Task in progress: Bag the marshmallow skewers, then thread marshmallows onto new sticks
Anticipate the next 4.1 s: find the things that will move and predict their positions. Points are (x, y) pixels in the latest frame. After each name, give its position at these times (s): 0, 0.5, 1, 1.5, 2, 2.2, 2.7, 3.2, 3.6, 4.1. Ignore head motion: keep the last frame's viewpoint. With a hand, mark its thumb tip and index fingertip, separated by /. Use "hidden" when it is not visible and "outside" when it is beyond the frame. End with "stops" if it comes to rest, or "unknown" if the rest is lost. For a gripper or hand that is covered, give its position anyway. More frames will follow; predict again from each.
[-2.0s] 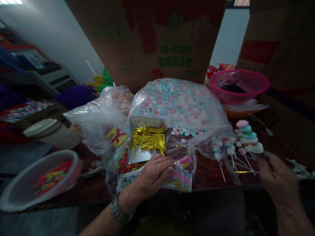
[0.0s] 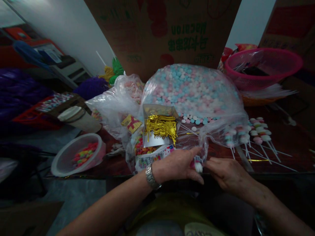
pastel marshmallow skewer: (196, 166) (183, 162) (176, 168) (172, 169) (159, 171) (154, 171) (140, 172) (145, 166) (159, 162) (163, 170)
printed clear candy sleeve: (193, 165) (185, 161) (181, 166) (176, 166) (161, 169) (155, 170) (140, 172) (145, 166) (159, 162) (163, 170)
gold twist tie: hidden hidden hidden hidden hidden hidden hidden (174, 132) (180, 138) (170, 148)
left hand: (203, 188)/(200, 154) (192, 179)/(187, 164) (181, 177)/(185, 161) (180, 167)/(181, 172) unknown
right hand: (211, 170)/(205, 171) (212, 161)/(205, 161) (200, 165)/(198, 169) (185, 164)/(185, 159) (180, 171)/(171, 164) (175, 182)/(177, 191) (173, 131)/(172, 133) (175, 129)/(175, 131) (178, 143)/(180, 147) (170, 150)/(171, 153)

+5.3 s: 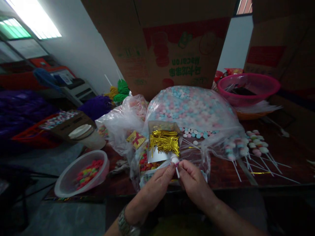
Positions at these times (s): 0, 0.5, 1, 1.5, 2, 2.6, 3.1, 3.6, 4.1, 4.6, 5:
pastel marshmallow skewer: (175, 161) (207, 157) hidden hidden hidden hidden hidden hidden hidden hidden hidden
printed clear candy sleeve: (175, 161) (207, 157) hidden hidden hidden hidden hidden hidden hidden hidden hidden
pastel marshmallow skewer: hidden hidden hidden hidden hidden hidden (250, 140) (232, 161) (225, 164) (205, 164) (208, 177)
printed clear candy sleeve: hidden hidden (176, 168) (184, 156) (199, 158) (203, 154) (204, 157) (201, 157) (197, 158) (198, 166) (200, 183)
left hand: (176, 164)/(179, 172) (199, 173)/(195, 176) (173, 170)/(171, 167) (171, 174)/(168, 161) (201, 155)/(199, 153) (203, 149)/(200, 153) (198, 158)/(198, 160) (194, 157)/(197, 155) (190, 158)/(192, 159) (195, 162)/(198, 167) (212, 179)/(213, 180)
right hand: (176, 164)/(178, 176) (209, 166)/(204, 160) unknown

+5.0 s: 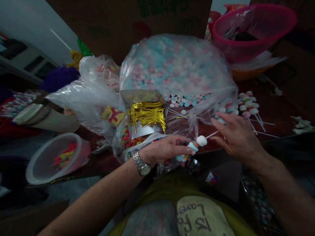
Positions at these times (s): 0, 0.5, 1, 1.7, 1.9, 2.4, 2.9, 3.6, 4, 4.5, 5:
pastel marshmallow skewer: (191, 148) (167, 129) (153, 137) (169, 137) (166, 139) (165, 125) (151, 135) (155, 139) (155, 133) (156, 138) (155, 139)
printed clear candy sleeve: (181, 156) (163, 142) (145, 143) (161, 141) (161, 141) (148, 126) (145, 131) (149, 135) (152, 130) (149, 135) (148, 134)
small printed wrapper scrap: (212, 178) (190, 142) (175, 118) (178, 116) stops
left hand: (194, 151)/(196, 151) (170, 132)/(171, 123) (155, 143)/(160, 131) (171, 152)/(167, 144) (176, 154)/(171, 144) (128, 119)/(121, 115) (127, 115)/(143, 118) (137, 114)/(146, 121) (141, 116)/(149, 119) (134, 115)/(142, 120) (131, 113)/(148, 119)
right hand: (215, 141)/(212, 134) (210, 182)/(207, 185) (177, 114)/(174, 111) (205, 111)/(203, 118) (198, 117)/(196, 124) (197, 123)/(196, 126) (167, 151)/(166, 153) (172, 151)/(169, 148) (169, 147)/(170, 155) (177, 149)/(174, 146) (171, 150)/(172, 160)

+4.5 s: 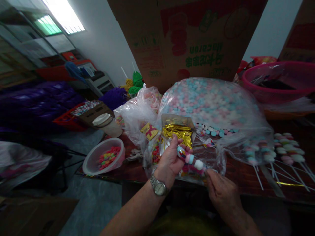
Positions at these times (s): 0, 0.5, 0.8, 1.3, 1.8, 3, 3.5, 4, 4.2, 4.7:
pastel marshmallow skewer: (190, 159) (191, 160) (192, 161) (193, 159) (191, 155) (198, 167) (194, 176) (196, 179) (196, 175) (175, 195)
printed clear candy sleeve: (184, 155) (185, 154) (186, 155) (188, 156) (191, 155) (200, 168) (198, 174) (201, 176) (198, 171) (175, 195)
left hand: (175, 134)/(181, 140) (176, 133)/(186, 141) (180, 135)/(184, 133) (178, 135)/(186, 139) (193, 144)/(197, 154) (201, 172)/(201, 167) (206, 180)/(207, 179) (203, 169)/(203, 177) (202, 168)/(201, 177) (196, 177)/(197, 183)
right hand: (209, 176)/(205, 172) (204, 175)/(203, 187) (208, 176)/(206, 188) (212, 178)/(207, 177) (199, 170)/(199, 181) (213, 173)/(217, 184) (208, 173)/(200, 168) (211, 159)/(207, 165) (202, 168)/(203, 173) (200, 179)/(189, 171)

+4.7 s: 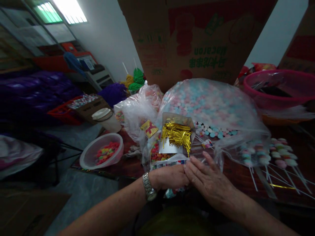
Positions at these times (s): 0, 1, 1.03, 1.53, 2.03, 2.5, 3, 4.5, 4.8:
pastel marshmallow skewer: (173, 191) (160, 165) (161, 165) (187, 170) (183, 182) (184, 157) (183, 163) hidden hidden
printed clear candy sleeve: (173, 191) (160, 165) (161, 165) (187, 170) (183, 182) (184, 157) (183, 163) hidden hidden
gold twist tie: hidden (186, 126) (188, 128) (192, 157) (199, 166) (199, 160) (190, 166) hidden hidden
printed clear candy sleeve: hidden hidden hidden hidden hidden hidden hidden (181, 158) (192, 165)
left hand: (195, 175)/(196, 181) (168, 150)/(170, 153) (169, 150)/(171, 152) (192, 161)/(195, 165) (197, 169)/(197, 175) (193, 158)/(182, 143) (182, 155)/(195, 179) (178, 161)/(178, 161) (190, 166)/(195, 166)
right hand: (199, 177)/(188, 169) (191, 130)/(188, 132) (193, 129)/(190, 131) (192, 159)/(197, 167) (196, 169)/(190, 169) (198, 164)/(194, 167) (192, 167)/(195, 177) (243, 192)/(245, 182) (193, 176)/(190, 165)

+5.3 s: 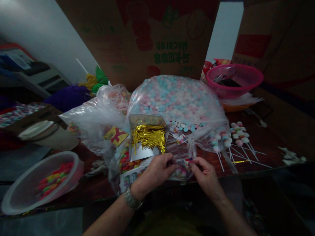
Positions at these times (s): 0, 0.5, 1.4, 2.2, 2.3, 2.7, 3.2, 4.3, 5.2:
pastel marshmallow skewer: hidden hidden (209, 166) (182, 169) (179, 169) (176, 169) (176, 168) (165, 178) (162, 184)
printed clear candy sleeve: (181, 165) (193, 162) (179, 165) (176, 168) (177, 168) (173, 168) (178, 167) (170, 171) (161, 181)
left hand: (179, 166)/(177, 165) (187, 163)/(183, 169) (169, 164)/(174, 163) (187, 183)/(175, 171) (186, 181)/(175, 170) (173, 177)/(166, 166) (182, 178)/(170, 167) (175, 169)/(174, 176) (153, 186)/(158, 182)
right hand: (188, 163)/(187, 166) (221, 148)/(220, 157) (236, 170)/(224, 165) (207, 170)/(199, 173) (204, 172)/(197, 176) (200, 172)/(195, 176) (201, 170)/(194, 172) (177, 166)/(176, 165) (159, 176)/(163, 190)

